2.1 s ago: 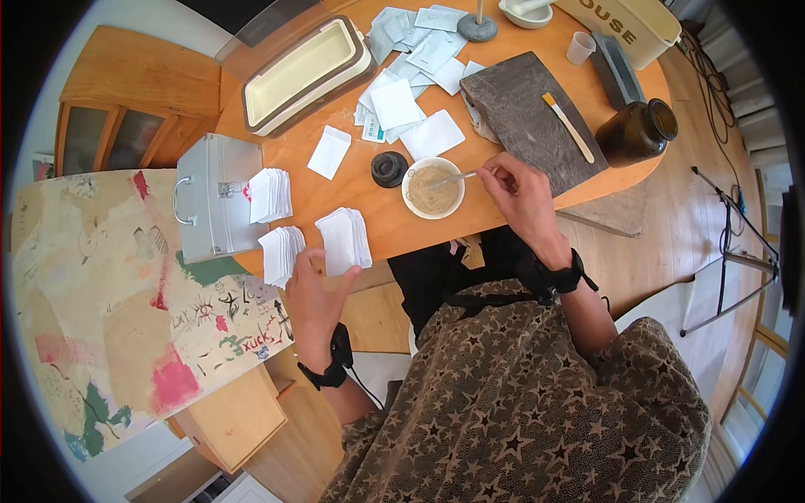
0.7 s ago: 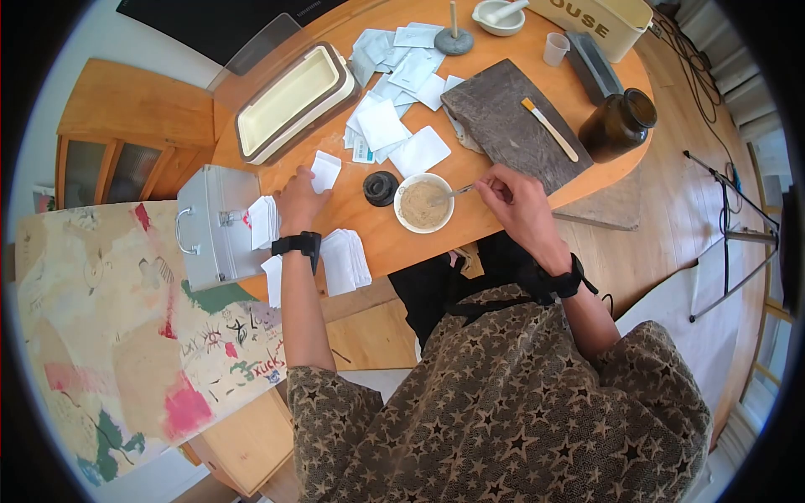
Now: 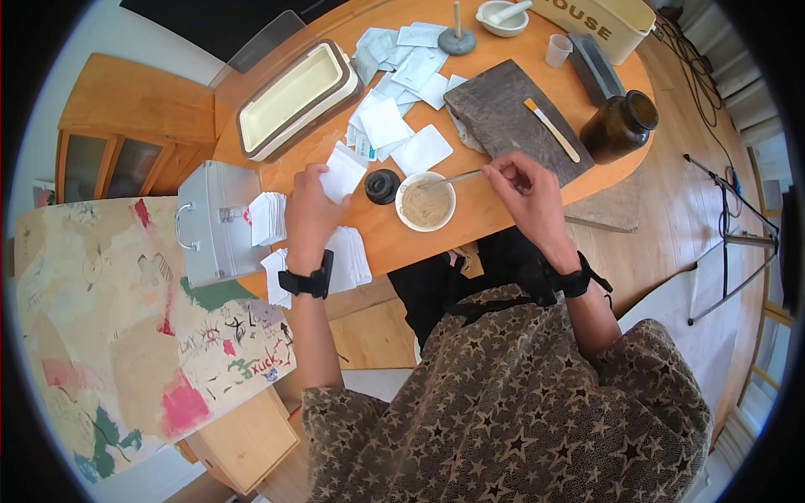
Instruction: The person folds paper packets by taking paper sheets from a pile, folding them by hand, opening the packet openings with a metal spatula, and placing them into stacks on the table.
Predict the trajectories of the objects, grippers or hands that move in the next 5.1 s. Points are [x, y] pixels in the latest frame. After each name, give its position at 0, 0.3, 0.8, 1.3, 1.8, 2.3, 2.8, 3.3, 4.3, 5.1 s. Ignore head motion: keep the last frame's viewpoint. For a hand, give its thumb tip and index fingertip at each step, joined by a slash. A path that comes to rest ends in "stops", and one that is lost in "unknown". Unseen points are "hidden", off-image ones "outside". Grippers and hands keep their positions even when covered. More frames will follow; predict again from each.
metal spatula: [455, 177] [447, 166] [440, 172] [429, 183] [439, 168] [436, 179] [440, 185] [444, 186] [452, 193] [463, 185]
white paper packet: [342, 174] [377, 190] [394, 195] [393, 189] [354, 198] [320, 256] [339, 258] [341, 257] [341, 257] hidden
stack of white paper packets: [268, 219] [268, 219] [268, 219] [268, 219] [268, 219] [268, 219] [268, 219] [268, 219] [276, 214] [284, 201]
left hand: [346, 198]/[321, 171] [373, 216]/[353, 177] [392, 223]/[371, 180] [398, 220]/[365, 181] [365, 229]/[332, 202] [334, 275]/[308, 267] [358, 289]/[325, 274] [285, 250]/[262, 244] [292, 226]/[268, 228] [299, 225]/[272, 214]
right hand: [485, 173]/[494, 176] [480, 159]/[487, 162] [476, 164]/[483, 169] [463, 185]/[463, 180] [485, 163]/[489, 159] [477, 172]/[482, 170] [477, 177]/[483, 176] [480, 178]/[487, 178] [490, 184]/[495, 183] [499, 178]/[504, 180]

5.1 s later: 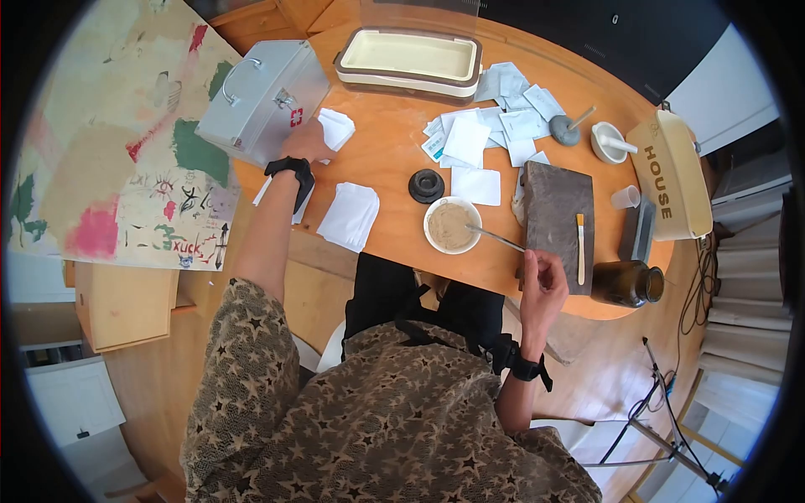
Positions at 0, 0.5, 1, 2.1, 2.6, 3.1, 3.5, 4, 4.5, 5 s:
metal spatula: [497, 238] [495, 238] [494, 238] [485, 232] [479, 230] [485, 233] [489, 235] [486, 234] [476, 234] [475, 235]
stack of white paper packets: [335, 130] [388, 123] [384, 122] stops
stack of white paper packets: [279, 196] [279, 196] [279, 196] [291, 195] [307, 157] [311, 136] [304, 136] stops
stack of white paper packets: [348, 216] [348, 216] [348, 216] [348, 216] [348, 216] [348, 216] [348, 216] [361, 216] [363, 214] [334, 199]
left hand: [331, 158]/[315, 131] [365, 151]/[372, 115] [359, 150]/[364, 108] [279, 229]/[281, 205] [290, 185]/[299, 166] [293, 161]/[299, 142] [289, 185]/[286, 148] [364, 249]/[351, 229] [364, 238]/[351, 224] [336, 223]/[323, 208]

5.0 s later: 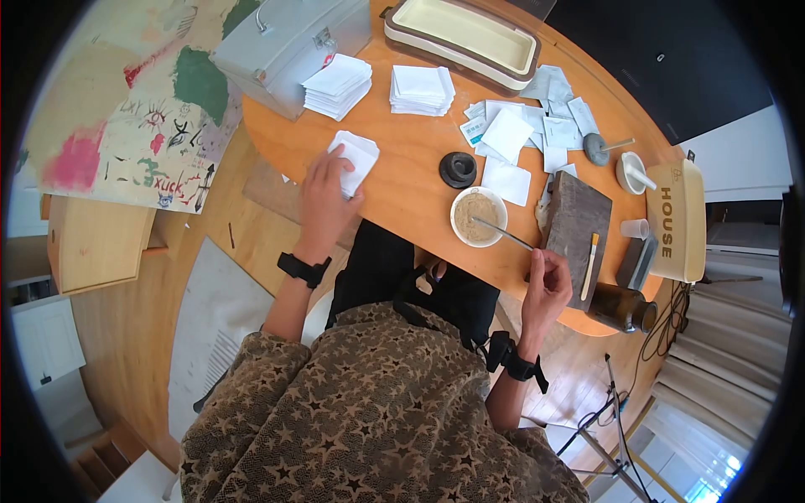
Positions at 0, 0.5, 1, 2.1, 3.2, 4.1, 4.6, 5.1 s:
metal spatula: [503, 233] [502, 233] [506, 233] [524, 246] [517, 229] [520, 227] stops
stack of white paper packets: [353, 161] [318, 144] [315, 140] [335, 148] stops
white paper packet: hidden hidden hidden [430, 87] [449, 190] [449, 201] [451, 204] [462, 201]
left hand: [355, 188]/[346, 170] [319, 169]/[309, 150] [323, 151]/[310, 125] [417, 103]/[418, 77] [442, 218]/[456, 174] [441, 227]/[456, 185] [439, 229]/[455, 186] [448, 226]/[473, 186]

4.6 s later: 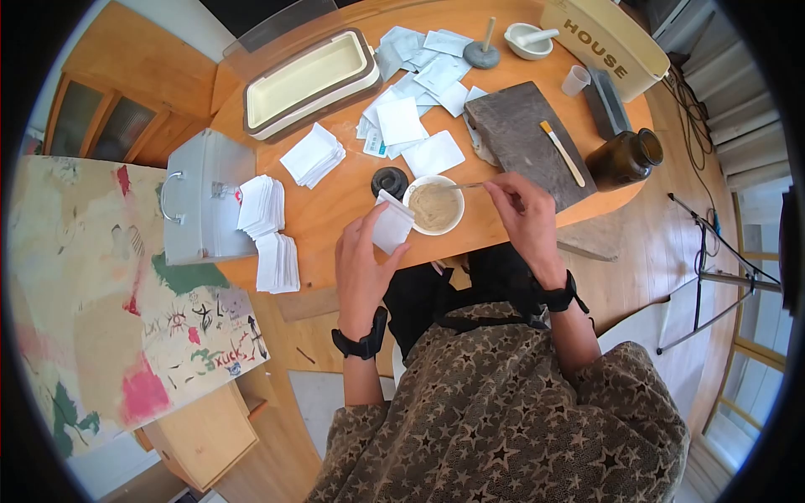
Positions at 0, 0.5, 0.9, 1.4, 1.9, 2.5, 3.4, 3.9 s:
white paper packet: [392, 223] [397, 213] [404, 212] [407, 209] [404, 208] [424, 186] [342, 231] [335, 253]
left hand: [402, 247]/[381, 208] [406, 239]/[391, 196] [409, 240]/[394, 194] [410, 237]/[400, 190] [409, 235]/[396, 189] [425, 213]/[399, 165] [364, 247]/[324, 217] [354, 264]/[316, 243]
right hand: [488, 188]/[493, 187] [486, 189]/[492, 190] [484, 191]/[492, 192] [486, 190]/[494, 194] [489, 193]/[498, 199] [490, 192]/[496, 190] [508, 187]/[511, 185] [490, 193]/[497, 196]

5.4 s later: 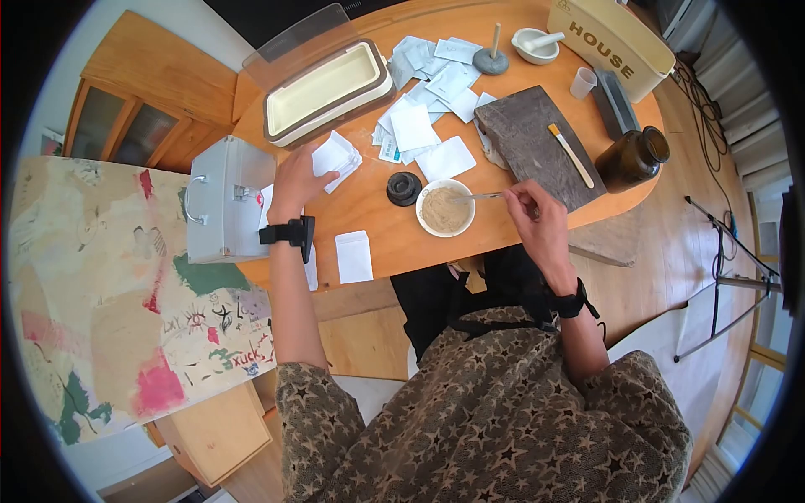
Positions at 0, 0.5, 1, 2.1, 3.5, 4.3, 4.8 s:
white paper packet: [331, 156] [330, 154] [330, 151] [441, 194] [442, 180] [348, 246] [350, 251]
left hand: [333, 174]/[313, 144] [332, 173]/[313, 144] [333, 179]/[313, 147] [424, 223]/[410, 177] [436, 208]/[421, 162] [366, 262]/[330, 238] [369, 264]/[333, 249]

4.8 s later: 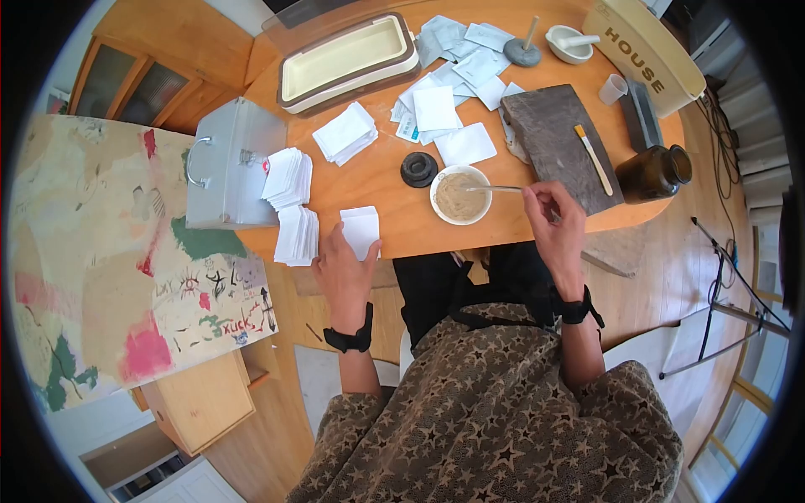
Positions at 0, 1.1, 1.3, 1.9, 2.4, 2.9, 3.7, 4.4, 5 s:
metal spatula: [493, 189] [496, 190] [501, 191] [510, 190] [498, 181] [496, 182] [493, 184] [494, 194] [494, 194]
white paper packet: hidden hidden [347, 128] [346, 118] [430, 191] [436, 197] [390, 203] [360, 229] [362, 228]
left hand: [375, 244]/[338, 225] [344, 169]/[320, 141] [347, 148]/[327, 118] [346, 142]/[329, 108] [426, 219]/[409, 173] [433, 226]/[415, 180] [400, 228]/[373, 191] [378, 241]/[340, 223] [378, 236]/[343, 215]

